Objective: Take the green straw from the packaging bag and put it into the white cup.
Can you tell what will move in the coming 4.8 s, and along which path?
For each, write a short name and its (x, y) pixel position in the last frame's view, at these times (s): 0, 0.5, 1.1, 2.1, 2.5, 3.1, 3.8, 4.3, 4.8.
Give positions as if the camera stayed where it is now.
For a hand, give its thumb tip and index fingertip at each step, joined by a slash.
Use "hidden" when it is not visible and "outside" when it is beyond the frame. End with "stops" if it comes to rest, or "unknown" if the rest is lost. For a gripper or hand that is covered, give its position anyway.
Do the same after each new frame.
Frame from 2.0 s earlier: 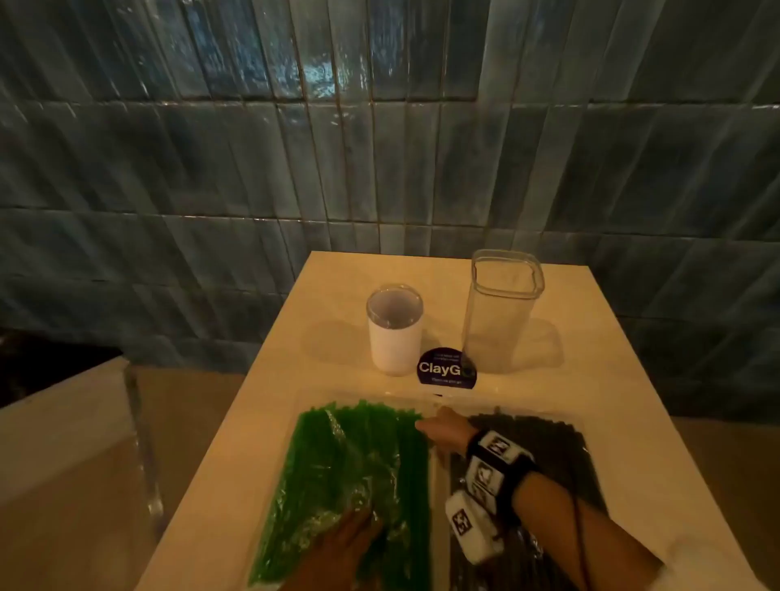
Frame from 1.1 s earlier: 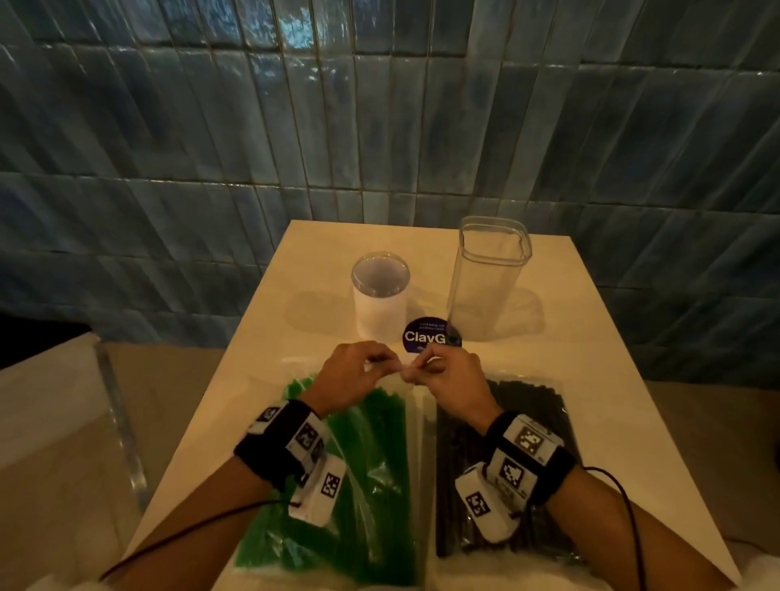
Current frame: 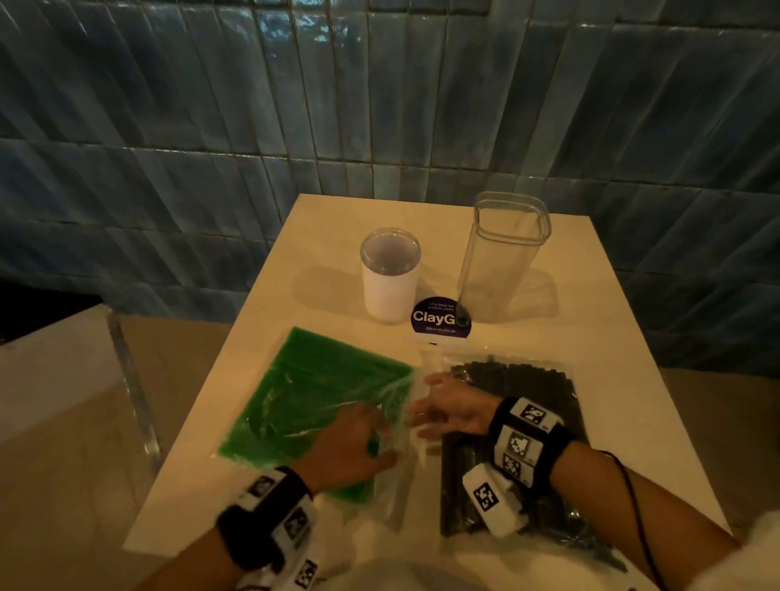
plastic bag of green straws: (322, 417) (326, 405) (332, 399) stops
bunch of green straws: hidden hidden hidden hidden hidden (426, 373) (409, 334) (413, 358) (408, 399)
single green straw: hidden hidden hidden hidden hidden (441, 370) (441, 370) (441, 370) (458, 318)
left hand: (399, 454)/(388, 439) (376, 366)/(382, 390) (352, 362)/(359, 374) (361, 379)/(367, 387) (370, 378)/(362, 370) (370, 385)/(367, 363) (408, 344)/(396, 350) (421, 365)/(404, 378) (412, 419)/(433, 386)
right hand: (412, 412)/(419, 382) (398, 425)/(380, 410) (407, 454)/(419, 445) (375, 410)/(368, 373) (378, 404)/(381, 390) (468, 360)/(477, 362) (409, 326)/(405, 303) (478, 344)/(485, 347) (470, 424)/(469, 421)

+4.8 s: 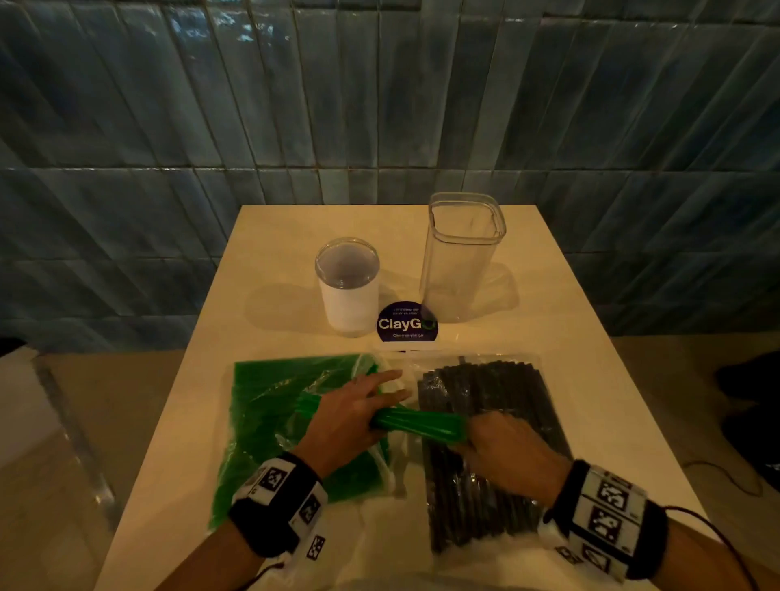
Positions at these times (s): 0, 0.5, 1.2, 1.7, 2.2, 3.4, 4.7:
bunch of green straws: (384, 418) (406, 348) (400, 300) (379, 149) (330, 249) (329, 257) (329, 257)
single green straw: (434, 367) (446, 307) hidden hidden hidden hidden hidden
left hand: (391, 438)/(408, 401) (408, 347)/(408, 338) (412, 336)/(406, 352) (382, 282)/(321, 228) (367, 275)/(324, 230) (355, 408)/(337, 419) (401, 398)/(372, 330)
right hand: (450, 436)/(449, 433) (470, 258)/(437, 278) (390, 221)/(389, 228) (383, 62)/(388, 58) (304, 249)/(309, 217) (371, 431)/(374, 418) (480, 362)/(472, 347)

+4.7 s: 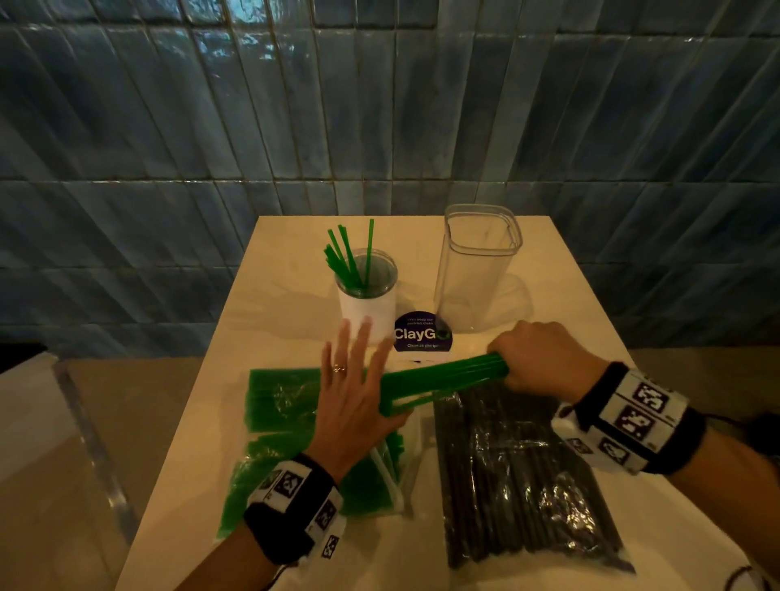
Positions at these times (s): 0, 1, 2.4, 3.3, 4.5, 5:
bunch of green straws: (439, 378) (409, 348) (347, 259) (368, 254) stops
left hand: (417, 408)/(388, 340) (415, 383)/(405, 389) (382, 284)/(361, 254) (384, 420)/(348, 402) (367, 418)/(352, 408) (365, 417)/(355, 398)
right hand: (498, 373)/(488, 358) (405, 291)/(406, 280) (309, 253)/(328, 215) (383, 402)/(375, 401) (382, 437)/(399, 434) (461, 421)/(477, 406)

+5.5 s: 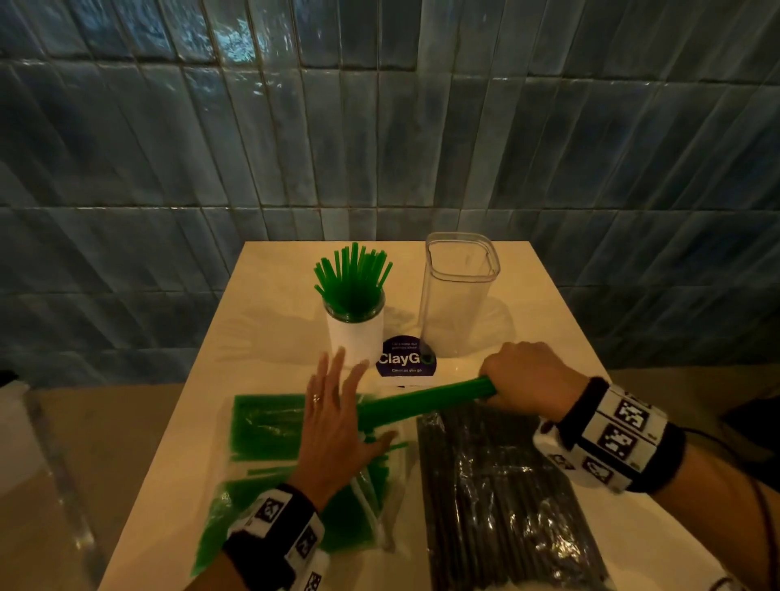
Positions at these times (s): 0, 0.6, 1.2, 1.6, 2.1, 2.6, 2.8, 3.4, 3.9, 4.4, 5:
bunch of green straws: (424, 401) (381, 367) (375, 337) (378, 219) (365, 278) (346, 276) (334, 290) (350, 298) stops
left hand: (398, 434)/(364, 364) (386, 390)/(375, 415) (398, 367)/(384, 364) (370, 331)/(305, 291) (379, 309)/(339, 283) (375, 312)/(338, 281) (371, 313)/(341, 287) (368, 336)/(309, 298) (346, 446)/(343, 464) (347, 436)/(345, 456) (352, 446)/(332, 429)
right hand: (475, 395)/(483, 378) (350, 310)/(359, 320) (347, 286)/(344, 278) (398, 130)/(391, 129) (350, 239)/(353, 236) (327, 258)/(327, 240) (315, 293)/(309, 276) (371, 278)/(372, 269) (360, 460)/(356, 453) (359, 471)/(366, 460) (458, 417)/(472, 424)

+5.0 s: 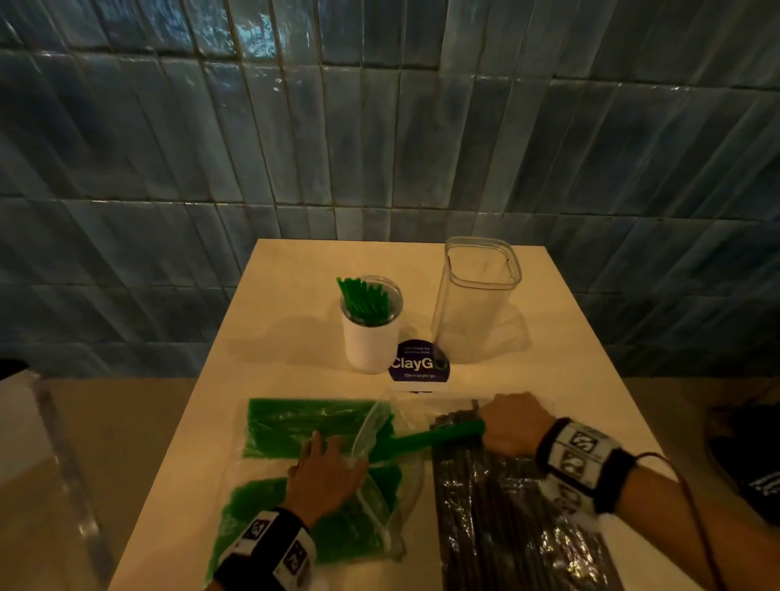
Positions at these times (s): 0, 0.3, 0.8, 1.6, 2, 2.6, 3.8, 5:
white cup: (370, 327) (370, 327) (370, 327) (370, 327) (370, 327) (373, 339) (379, 340) (379, 336)
bunch of green straws: (422, 440) (477, 382) (404, 419) (421, 333) (434, 202) (357, 285) (367, 295) (367, 296)
left hand: (366, 453)/(344, 434) (415, 450)/(353, 374) (390, 414)/(389, 409) (428, 392)/(410, 387) (389, 343)/(321, 303) (381, 318)/(362, 296) (399, 328)/(346, 288) (370, 428)/(367, 441)
right hand: (475, 428)/(489, 435) (538, 396)/(539, 385) (410, 421)/(405, 376) (430, 260)/(419, 235) (466, 125)/(464, 101) (335, 283)/(343, 264) (371, 268)/(372, 239) (372, 462)/(379, 465)

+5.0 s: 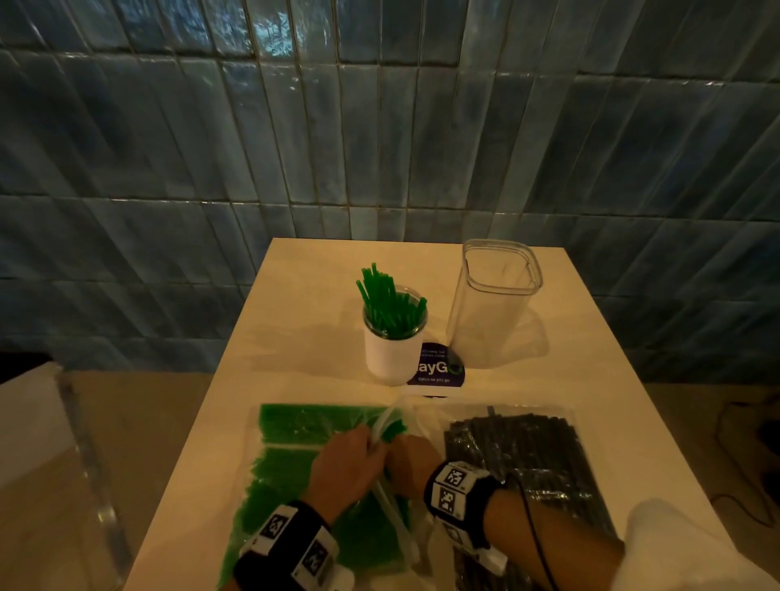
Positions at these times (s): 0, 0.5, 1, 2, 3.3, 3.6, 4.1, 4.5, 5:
white cup: (394, 340) (394, 340) (394, 340) (394, 340) (394, 340) (394, 340) (411, 360) stops
bunch of green straws: hidden hidden (440, 461) (418, 444) (494, 346) (540, 275) (471, 265) (487, 247) (468, 250)
left hand: (384, 434)/(380, 447) (381, 436)/(374, 452) (381, 438)/(381, 448) (383, 455)/(384, 432) (469, 428)/(433, 391) (422, 353)/(350, 306) (409, 329)/(372, 301) (434, 350)/(395, 302) (429, 354)/(392, 307)
right hand: (385, 468)/(392, 470) (382, 487)/(411, 470) (489, 464)/(501, 452) (416, 428)/(430, 410) (509, 277)/(527, 251) (573, 212)/(590, 196) (490, 201)/(500, 192) (527, 176)/(541, 165) (483, 174)/(490, 161)

